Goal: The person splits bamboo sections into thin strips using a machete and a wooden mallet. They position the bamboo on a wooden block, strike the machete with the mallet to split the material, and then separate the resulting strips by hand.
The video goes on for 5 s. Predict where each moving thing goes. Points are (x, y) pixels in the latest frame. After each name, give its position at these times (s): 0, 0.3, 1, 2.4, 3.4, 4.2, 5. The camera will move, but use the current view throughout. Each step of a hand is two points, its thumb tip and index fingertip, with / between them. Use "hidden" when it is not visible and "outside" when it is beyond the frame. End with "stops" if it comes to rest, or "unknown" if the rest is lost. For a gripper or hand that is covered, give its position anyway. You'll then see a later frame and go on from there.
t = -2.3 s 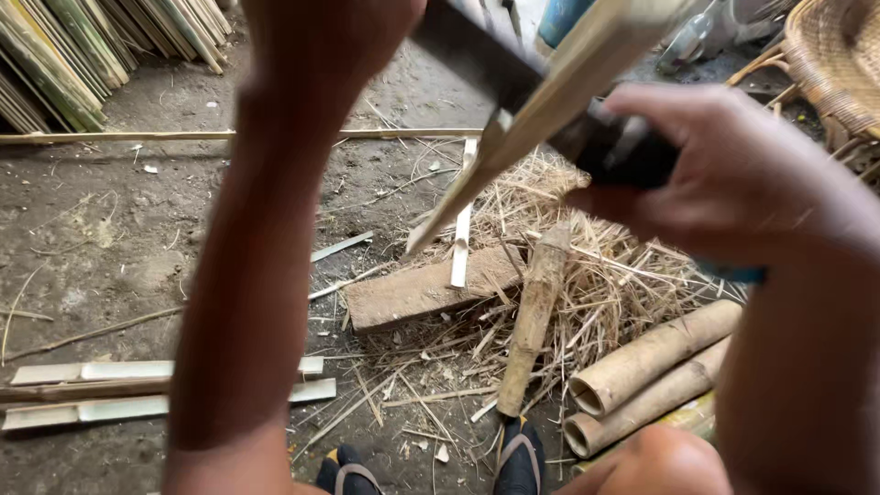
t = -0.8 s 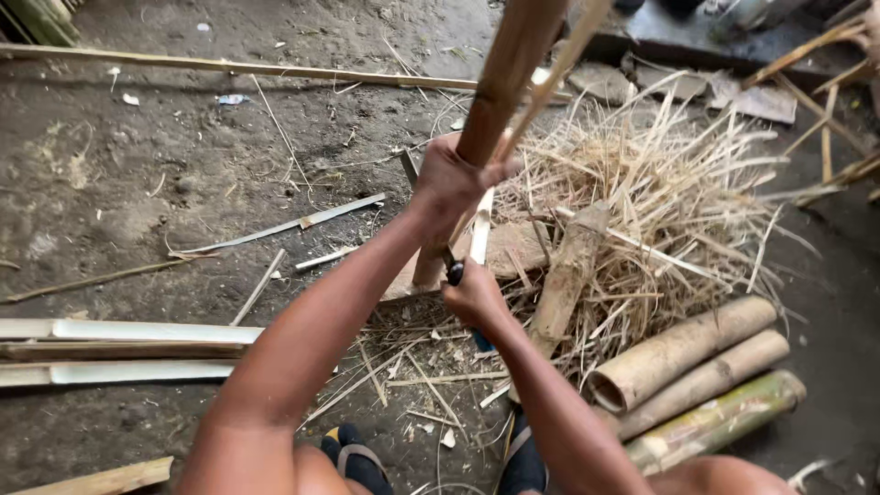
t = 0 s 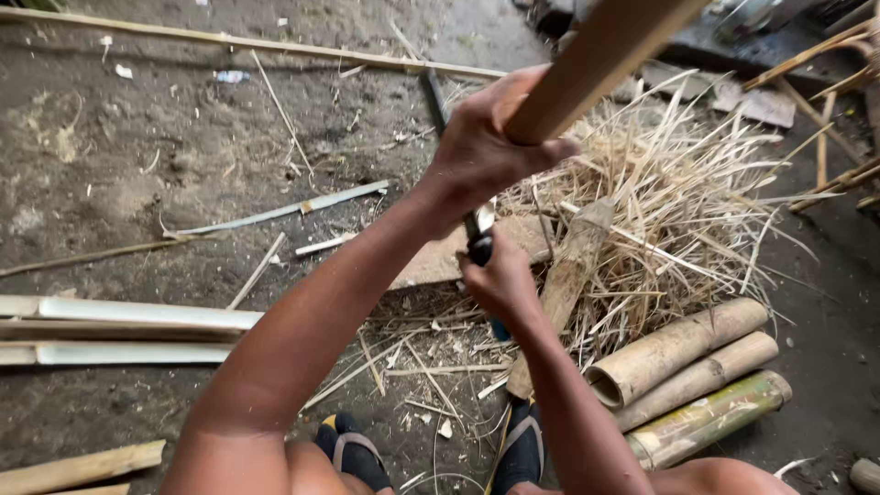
machete with black and blue handle: (472, 223) (438, 298) (430, 250) (430, 250) (610, 284) (675, 382) (581, 226)
tan split bamboo slats: (536, 121) (485, 130) (384, 200) (123, 335) stops
pale white bamboo strip: (487, 209) (487, 209) (517, 136) outside hidden hidden (182, 375)
thick tan bamboo tube: (677, 352) (677, 352) (677, 352) (677, 352) (677, 352) (709, 336) (604, 213)
left hand: (555, 158)/(542, 111) (495, 178)/(488, 173) (404, 186)/(407, 188) (132, 349)/(110, 383) (575, 326)/(567, 323) (633, 370)/(607, 344) (589, 243)/(561, 155)
right hand: (464, 264)/(472, 256) (433, 310)/(446, 296) (463, 238)/(460, 235) (314, 331)/(274, 319) (585, 317)/(589, 320) (651, 374)/(647, 383) (551, 288)/(551, 257)

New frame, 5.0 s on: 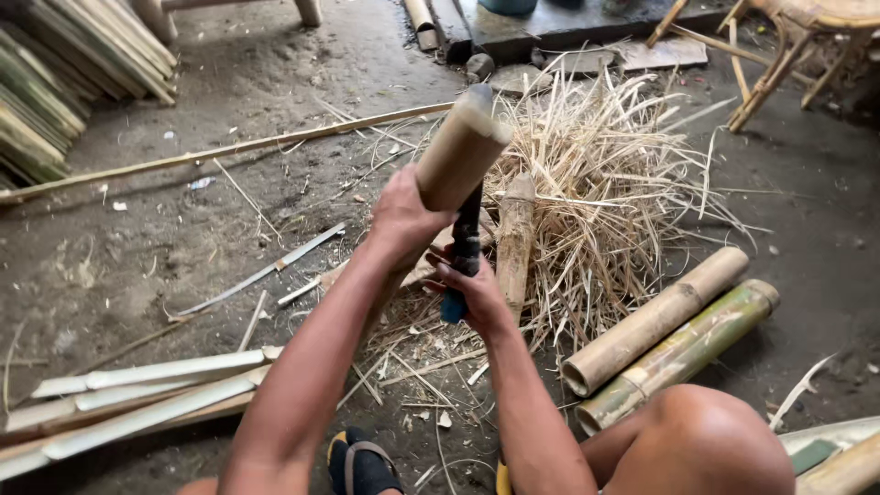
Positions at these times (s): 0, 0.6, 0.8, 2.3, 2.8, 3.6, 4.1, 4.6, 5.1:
machete with black and blue handle: (469, 213) (423, 229) (403, 196) (374, 226) (410, 270) (459, 166) (399, 186) (422, 172) (324, 211)
thick tan bamboo tube: (437, 193) (298, 187) (251, 166) (272, 213) (257, 224) (293, 232) (279, 227) (306, 229) (279, 235)
left hand: (453, 221)/(413, 165) (334, 200)/(245, 149) (307, 169)/(186, 146) (332, 244)/(246, 193) (292, 238)/(214, 194) (346, 259)/(253, 222) (321, 252)/(224, 227) (350, 250)/(273, 223) (319, 255)/(241, 235)
right hand: (441, 266)/(447, 245) (417, 273)/(424, 269) (410, 262)/(416, 252) (384, 275)/(393, 270) (413, 301)/(423, 301) (402, 279)/(415, 272) (407, 293)/(424, 288) (403, 277)/(422, 272) (383, 298)/(390, 290)

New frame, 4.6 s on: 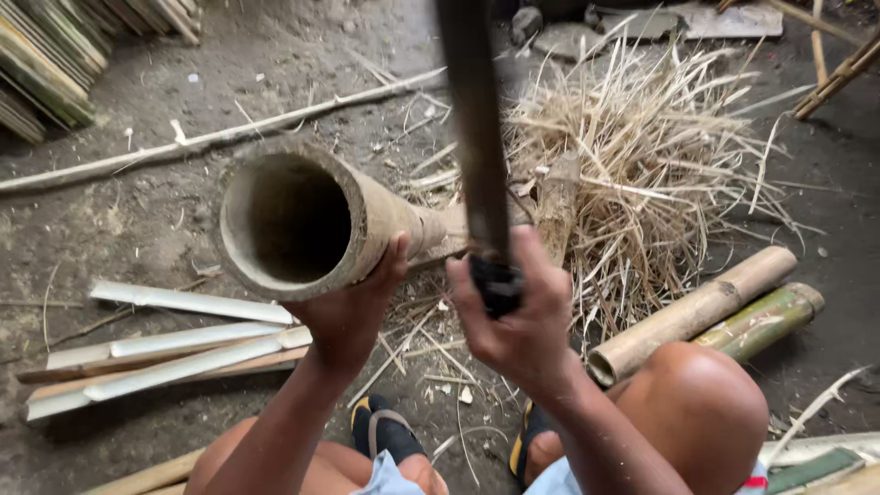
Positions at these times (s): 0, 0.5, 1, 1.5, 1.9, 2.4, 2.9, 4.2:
machete with black and blue handle: (481, 158) (368, 190) (349, 202) (432, 249) (429, 252) (423, 242) (443, 248) (386, 242)
thick tan bamboo tube: (369, 227) (336, 230) (304, 223) (295, 223) (303, 221) (287, 218) (280, 209) (330, 233)
left hand: (402, 242)/(324, 208) (369, 246)/(288, 218) (332, 240)/(225, 223) (319, 233)/(217, 230) (340, 233)/(241, 219) (315, 238)/(209, 218) (309, 226)/(204, 216) (316, 250)/(204, 197)
right hand: (457, 276)/(477, 272) (426, 290)/(434, 282) (405, 292)/(413, 279) (428, 286)/(432, 278) (430, 294)/(436, 283) (433, 298)/(440, 290) (449, 299)/(453, 295) (434, 329)/(430, 264)

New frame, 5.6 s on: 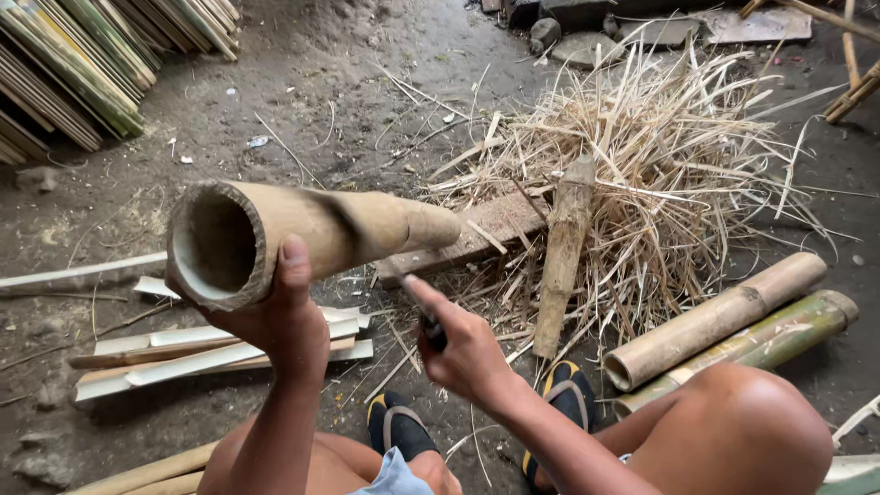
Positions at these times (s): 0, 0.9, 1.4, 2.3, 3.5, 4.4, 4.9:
machete with black and blue handle: (385, 261) (431, 246) (429, 247) (460, 259) (429, 286) (432, 241) (423, 247)
thick tan bamboo tube: (316, 234) (311, 232) (317, 227) (303, 214) (335, 214) (307, 225) (306, 218)
left hand: (291, 246)/(192, 238) (275, 234)/(183, 243) (301, 236)/(198, 238) (267, 210)/(174, 213) (318, 232)/(239, 197) (285, 229)/(195, 218) (273, 202)/(168, 205)
right hand: (430, 325)/(422, 277) (434, 311)/(434, 266) (436, 310)/(436, 271) (457, 308)/(466, 274) (448, 339)/(444, 276) (447, 331)/(443, 277) (439, 318)/(436, 270)

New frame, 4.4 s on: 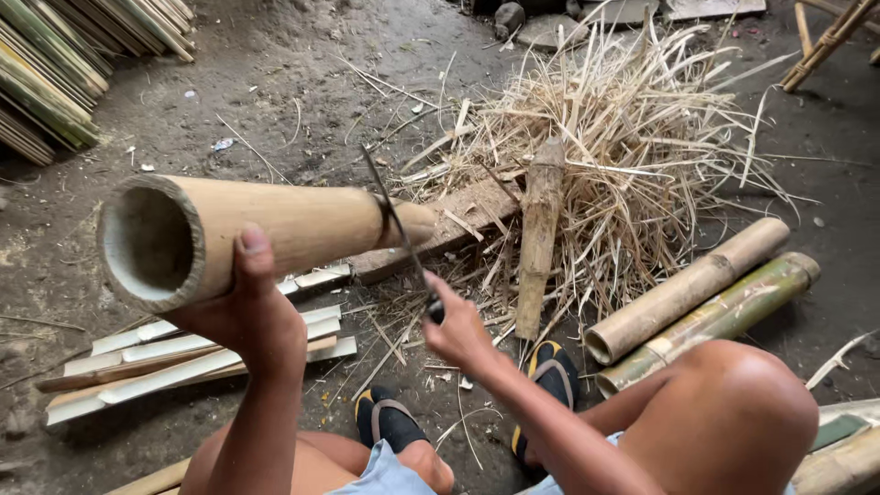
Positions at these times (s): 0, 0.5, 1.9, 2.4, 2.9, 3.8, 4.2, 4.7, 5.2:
machete with black and blue handle: (406, 241) (398, 247) (400, 247) (376, 266) (419, 274) (399, 255) (428, 257) (363, 252) (421, 276)
thick tan bamboo tube: (272, 234) (271, 227) (324, 201) (301, 211) (288, 219) (271, 231) (267, 227) (293, 207) (300, 212)
left hand: (247, 239)/(154, 236) (233, 213)/(124, 225) (314, 214)/(228, 167) (288, 220)/(188, 190) (259, 233)/(182, 208) (248, 223)/(143, 250) (234, 223)/(133, 239) (267, 225)/(194, 179) (266, 230)/(199, 194)
right hand: (428, 329)/(420, 276) (419, 316)/(412, 269) (438, 341)/(436, 276) (425, 348)/(419, 285) (435, 324)/(417, 269) (412, 329)/(404, 271) (436, 317)/(435, 272) (425, 347)/(414, 279) (437, 329)/(431, 275)

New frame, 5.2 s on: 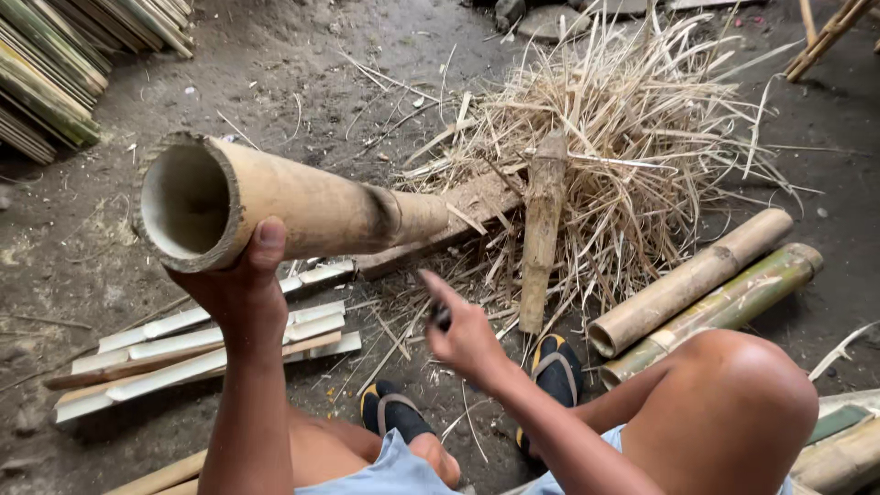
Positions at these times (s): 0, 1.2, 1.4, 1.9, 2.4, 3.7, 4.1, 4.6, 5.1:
machete with black and blue handle: (419, 275) (339, 267) (444, 267) (437, 267) (447, 271) (487, 263) (476, 253) (423, 189) (421, 185)
thick tan bamboo tube: (300, 210) (282, 226) (272, 227) (300, 204) (292, 217) (247, 154) (347, 167) (347, 162) (380, 184)
left hand: (266, 228)/(198, 192) (244, 221)/(134, 236) (235, 221)/(132, 215) (277, 234)/(210, 178) (269, 251)/(209, 186) (284, 141)/(176, 136) (376, 205)/(340, 131) (369, 176)/(319, 134) (389, 230)/(364, 140)
right hand: (436, 328)/(430, 274) (413, 355)/(400, 298) (447, 319)/(448, 279) (439, 328)/(438, 285) (442, 323)/(443, 282) (479, 311)/(488, 291) (475, 308)/(488, 276) (449, 272)/(449, 227) (445, 294)/(455, 270)

